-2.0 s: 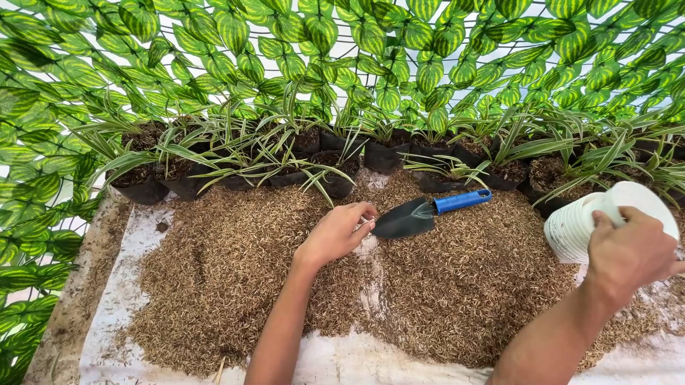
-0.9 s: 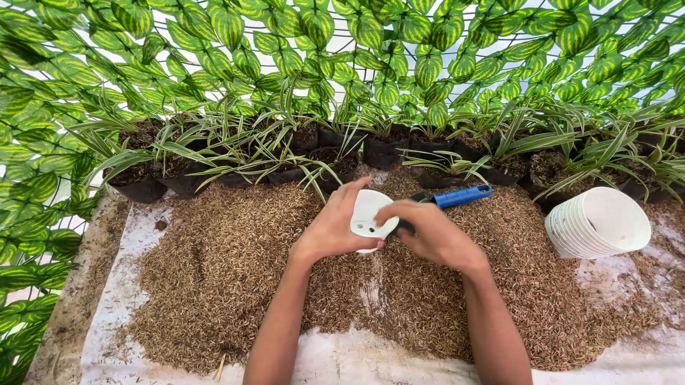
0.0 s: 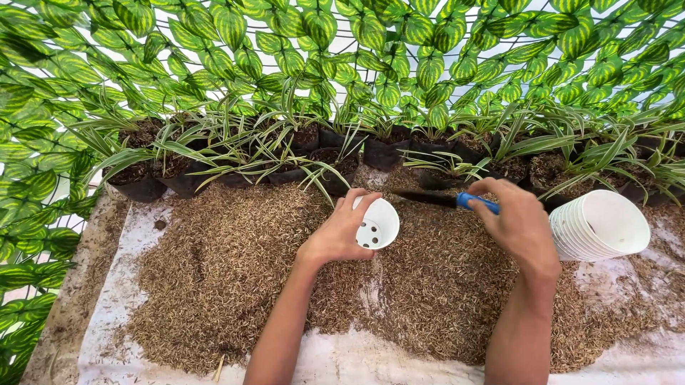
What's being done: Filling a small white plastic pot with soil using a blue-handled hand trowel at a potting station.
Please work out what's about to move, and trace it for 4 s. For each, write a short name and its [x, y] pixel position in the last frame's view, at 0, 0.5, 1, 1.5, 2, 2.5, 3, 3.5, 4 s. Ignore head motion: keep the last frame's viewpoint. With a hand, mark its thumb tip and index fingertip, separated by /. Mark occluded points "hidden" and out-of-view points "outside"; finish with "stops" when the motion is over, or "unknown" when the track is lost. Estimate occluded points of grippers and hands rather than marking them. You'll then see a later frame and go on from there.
blue-handled hand trowel: [454, 200] [482, 184] [576, 204] [531, 199] [526, 201] [507, 199] [493, 201] [491, 197] [444, 191]
left hand: [371, 260]/[380, 195] [375, 259]/[381, 197] [376, 260]/[386, 199] [376, 261]/[387, 200] [377, 261]/[386, 201] [379, 260]/[383, 198] [380, 257]/[384, 196] [384, 258]/[368, 192] [388, 255]/[369, 194]
right hand: [472, 207]/[467, 192] [506, 174]/[527, 166] [627, 162]/[672, 187] [563, 169]/[593, 173] [548, 181]/[589, 180] [526, 192]/[537, 181] [502, 195]/[511, 190] [508, 191]/[516, 187] [460, 186]/[470, 176]

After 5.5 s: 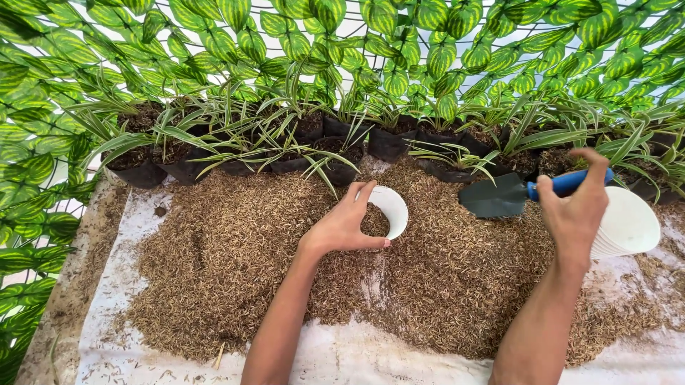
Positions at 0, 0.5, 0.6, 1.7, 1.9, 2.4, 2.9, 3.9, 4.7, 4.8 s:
small white plastic pot: [383, 214] [383, 214] [383, 213] [382, 213] [382, 212] [381, 215] [379, 222] [379, 236] stops
blue-handled hand trowel: [528, 191] [504, 192] [495, 195] [488, 191] [476, 188] [487, 185] [474, 208] [445, 181] [410, 218] [407, 216]
left hand: [388, 248]/[372, 182] [389, 248]/[373, 182] [389, 248]/[373, 182] [389, 247]/[371, 181] [389, 249]/[368, 178] [383, 250]/[369, 183] [375, 259]/[376, 190] [366, 272]/[375, 205] [361, 217]/[369, 212] [361, 216]/[370, 211]
right hand: [545, 180]/[574, 155] [520, 179]/[561, 172] [516, 182]/[548, 175] [522, 183]/[541, 178] [510, 178]/[532, 171] [512, 178]/[549, 166] [493, 221]/[486, 197] [436, 187]/[436, 174] [409, 216]/[412, 212] [411, 217]/[414, 215]

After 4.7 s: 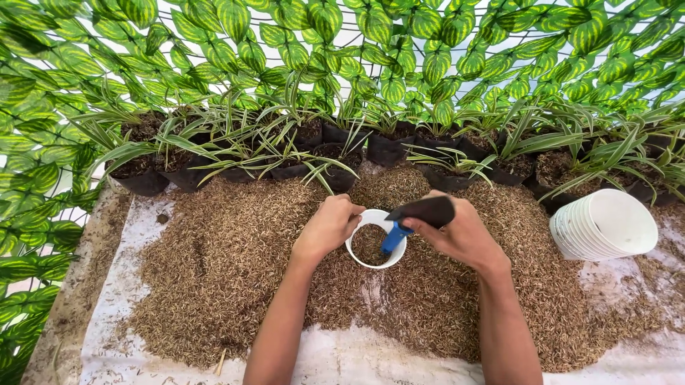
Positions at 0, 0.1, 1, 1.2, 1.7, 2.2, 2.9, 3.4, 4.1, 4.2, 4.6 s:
blue-handled hand trowel: [408, 221] [406, 220] [392, 219] [397, 220] [397, 220] [393, 222] [401, 219] [402, 222] [444, 198] [454, 197] [469, 226]
right hand: [408, 220]/[410, 216] [409, 221]/[412, 219] [390, 224]/[393, 221] [396, 227]/[402, 226] [397, 225]/[403, 225] [389, 226]/[391, 226] [398, 222]/[402, 225] [400, 227]/[402, 226] [462, 207]/[454, 195] [476, 205]/[475, 186] [485, 248]/[475, 225]

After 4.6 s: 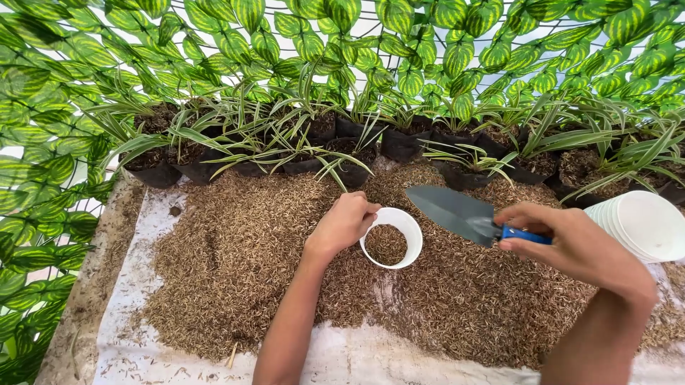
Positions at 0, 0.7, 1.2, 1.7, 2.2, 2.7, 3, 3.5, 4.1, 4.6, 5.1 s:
blue-handled hand trowel: [488, 227] [514, 287] [506, 238] [503, 276] [520, 249] [498, 228] [498, 222] [484, 216] [497, 219] [461, 218] [523, 220]
right hand: [504, 250]/[494, 227] [533, 298]/[519, 287] [527, 254]/[515, 244] [516, 288]/[509, 288] [532, 259]/[535, 240] [506, 237]/[509, 224] [504, 231]/[511, 222] [489, 222]/[495, 209] [506, 216]/[508, 213] [469, 219]/[480, 205] [524, 220]/[541, 212]

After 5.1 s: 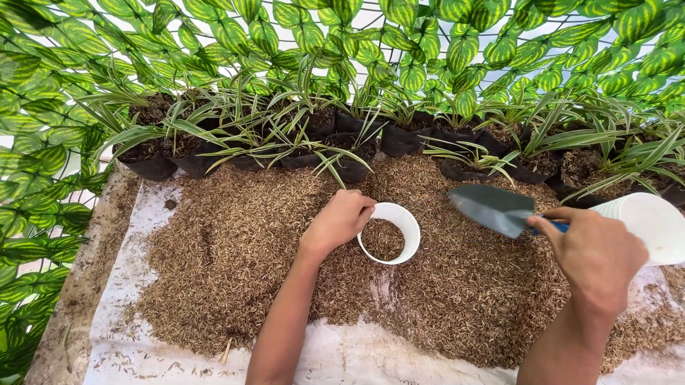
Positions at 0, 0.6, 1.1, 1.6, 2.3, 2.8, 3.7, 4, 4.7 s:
blue-handled hand trowel: [524, 219] [549, 210] [542, 212] [519, 208] [508, 211] [456, 206] [435, 200] [422, 211] [423, 213]
right hand: [526, 219]/[543, 211] [547, 203]/[558, 201] [546, 210]/[556, 204] [521, 207]/[532, 202] [511, 210]/[518, 205] [456, 212]/[461, 192] [427, 198]/[425, 206] [426, 210]/[425, 215] [427, 214]/[429, 212]

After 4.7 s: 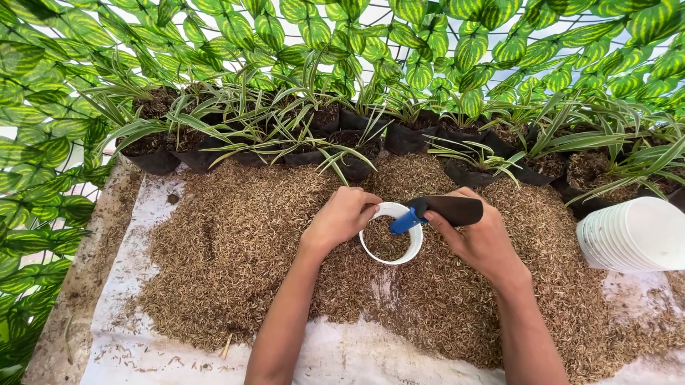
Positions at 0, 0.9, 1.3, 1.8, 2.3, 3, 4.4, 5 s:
blue-handled hand trowel: [425, 212] [420, 217] [407, 235] [419, 220] [409, 220] [404, 220] [417, 219] [417, 224]
right hand: [429, 213]/[431, 211] [418, 219]/[415, 217] [403, 239]/[400, 237] [424, 224]/[423, 229] [413, 220]/[411, 222] [404, 222]/[403, 222] [416, 219]/[414, 219] [419, 227]/[419, 229]

